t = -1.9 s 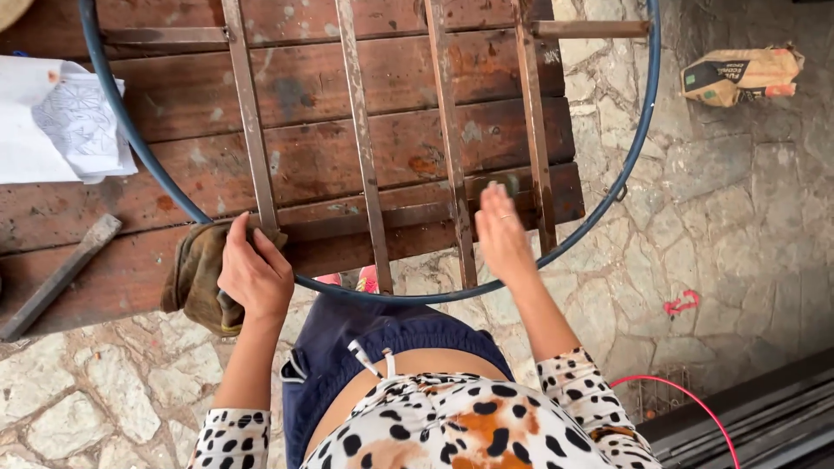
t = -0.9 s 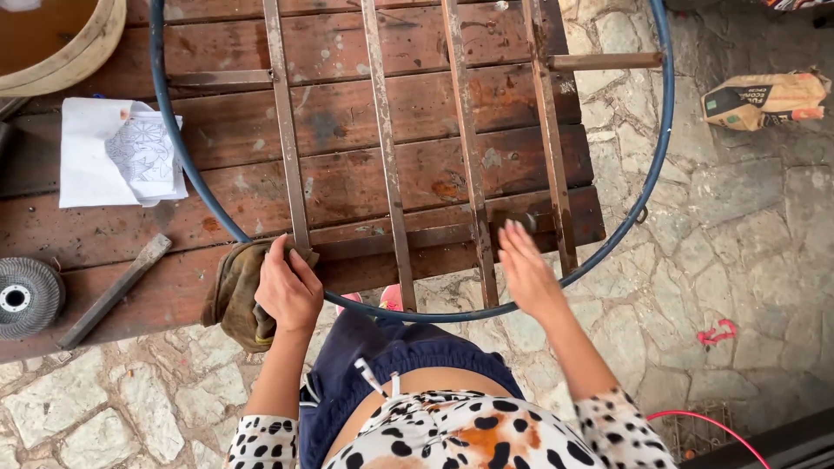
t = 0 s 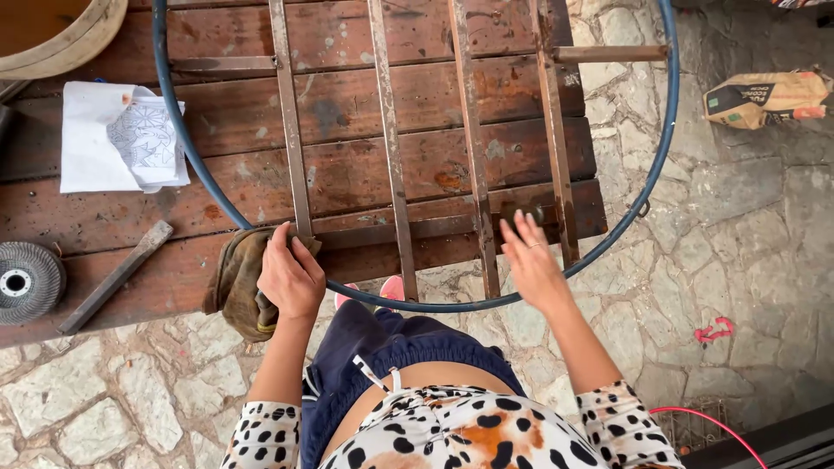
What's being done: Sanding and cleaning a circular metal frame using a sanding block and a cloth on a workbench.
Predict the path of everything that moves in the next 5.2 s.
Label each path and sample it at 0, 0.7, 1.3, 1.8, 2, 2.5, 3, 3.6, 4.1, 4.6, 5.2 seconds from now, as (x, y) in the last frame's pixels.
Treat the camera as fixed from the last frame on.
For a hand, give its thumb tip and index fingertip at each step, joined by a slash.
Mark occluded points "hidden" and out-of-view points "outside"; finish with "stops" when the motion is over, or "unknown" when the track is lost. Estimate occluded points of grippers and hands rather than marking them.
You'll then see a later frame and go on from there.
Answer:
dark sandpaper piece: (524, 218) (521, 211) (524, 211) (539, 225) (517, 222) (525, 212) (543, 219) (544, 221) (525, 222) stops
right hand: (504, 244)/(501, 221) (499, 232)/(499, 210) (502, 229)/(502, 208) (516, 244)/(517, 220) (494, 243)/(495, 221) (501, 227)/(506, 205) (516, 230)/(520, 209) (518, 227)/(527, 209) (503, 234)/(511, 214) (498, 222)/(510, 203) (479, 222)/(532, 204)

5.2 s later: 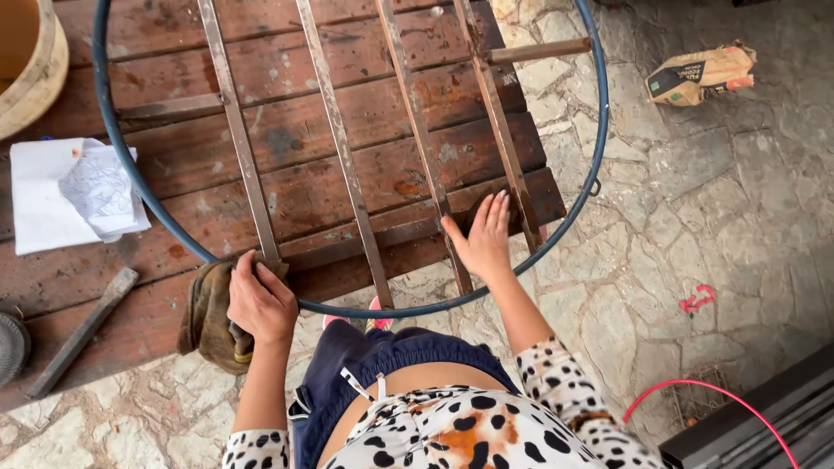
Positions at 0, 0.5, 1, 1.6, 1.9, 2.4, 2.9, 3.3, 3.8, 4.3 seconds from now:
dirty olive-brown cloth: (215, 315) (216, 308) (211, 303) (212, 294) (214, 286) (213, 288) (213, 288) (213, 296) stops
right hand: (439, 220)/(488, 196) (459, 224)/(497, 210) (465, 249)/(465, 219) (454, 221)/(488, 199) (441, 223)/(477, 199) (428, 210)/(480, 189) (430, 221)/(482, 194) (445, 204)/(495, 186) (434, 233)/(479, 198) (428, 243)/(475, 203)

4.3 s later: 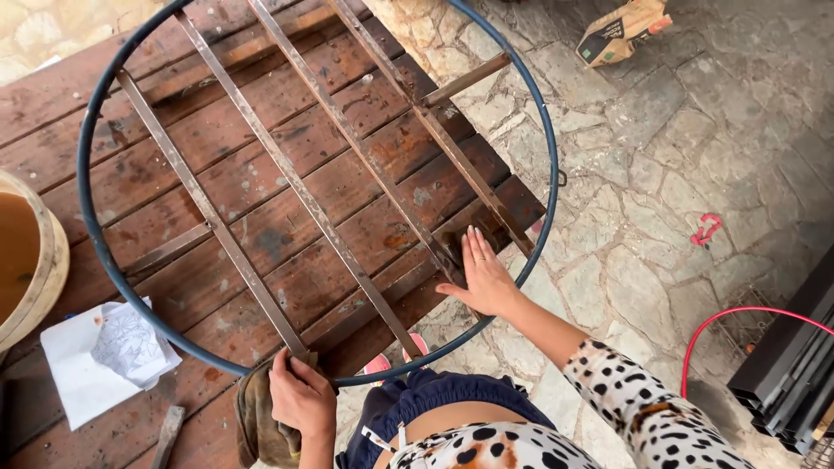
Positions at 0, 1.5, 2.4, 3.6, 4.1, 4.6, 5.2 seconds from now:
dark sandpaper piece: (467, 244) (460, 242) (446, 238) (473, 229) (460, 246) (458, 246) (476, 226)
dirty olive-brown cloth: (267, 414) (262, 416) (263, 416) (263, 417) (262, 415) (268, 414) (290, 407)
right hand: (436, 289)/(464, 236) (436, 280)/(466, 236) (433, 271)/(442, 237) (446, 266)/(475, 221) (433, 288)/(458, 238) (437, 287)/(453, 243) (484, 268)/(461, 230)

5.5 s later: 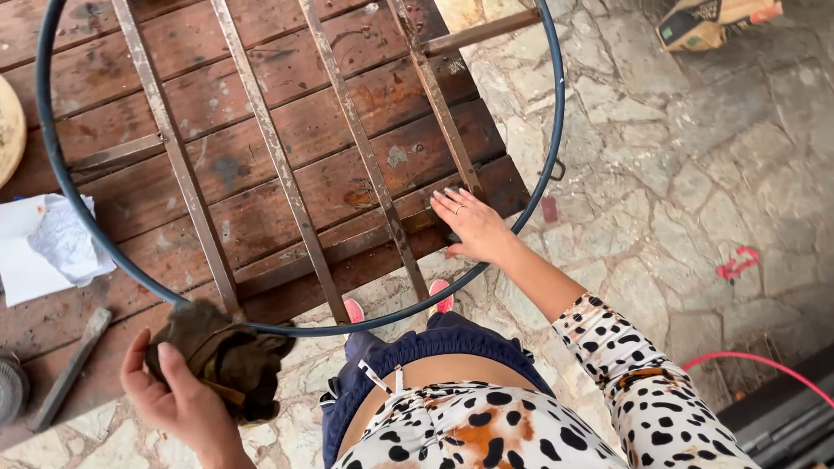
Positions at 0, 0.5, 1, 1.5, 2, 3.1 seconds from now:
dark sandpaper piece: (453, 203) (504, 170) (576, 191) (614, 177) (636, 182) (658, 202)
dirty olive-brown cloth: (224, 360) (373, 286) (394, 242) (389, 244) (384, 224) (387, 244)
left hand: (161, 351)/(146, 337) (375, 260)/(366, 234) (476, 228)/(464, 192) (457, 236)/(465, 214) (394, 232)/(384, 202) (414, 256)/(419, 226)
right hand: (447, 256)/(431, 201) (512, 175)/(521, 154) (595, 198)/(600, 182) (624, 176)/(627, 166) (673, 155)/(640, 163) (719, 173)/(663, 182)

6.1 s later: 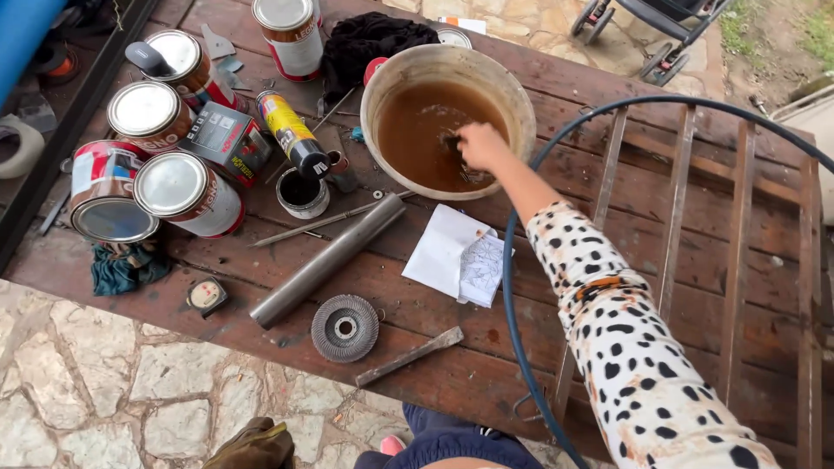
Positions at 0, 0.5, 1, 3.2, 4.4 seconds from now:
dark sandpaper piece: (452, 141) (483, 166) outside outside outside
right hand: (453, 151)/(453, 145) (494, 173)/(492, 177) outside outside outside

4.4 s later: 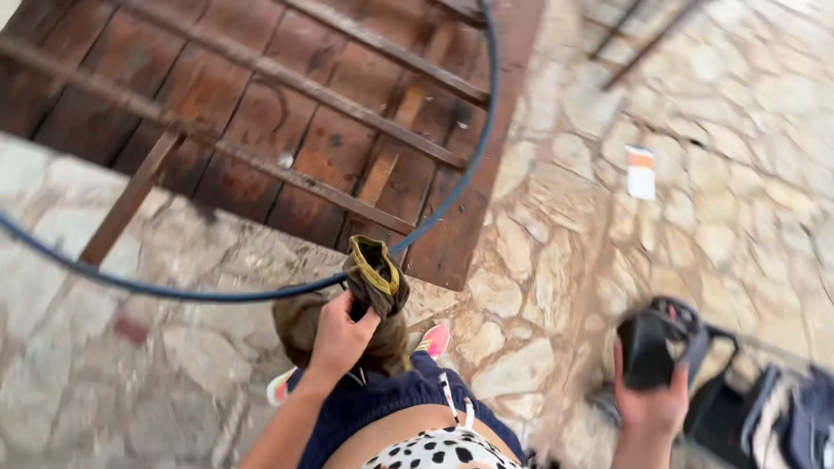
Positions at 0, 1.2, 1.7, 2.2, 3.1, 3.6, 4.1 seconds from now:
dark sandpaper piece: (646, 352) (362, 175) (365, 155) (378, 165) (364, 172) (371, 182) (362, 189)
dirty olive-brown cloth: (352, 313) (237, 278) (245, 282) (244, 282) (247, 286) stops
left hand: (378, 307)/(374, 312) (275, 238)/(263, 251) stops
right hand: (683, 362)/(660, 333) (391, 240)/(358, 183) (382, 227)/(359, 162) (397, 224)/(373, 166) (400, 233)/(357, 180) (411, 235)/(366, 190) (403, 255)/(358, 204)

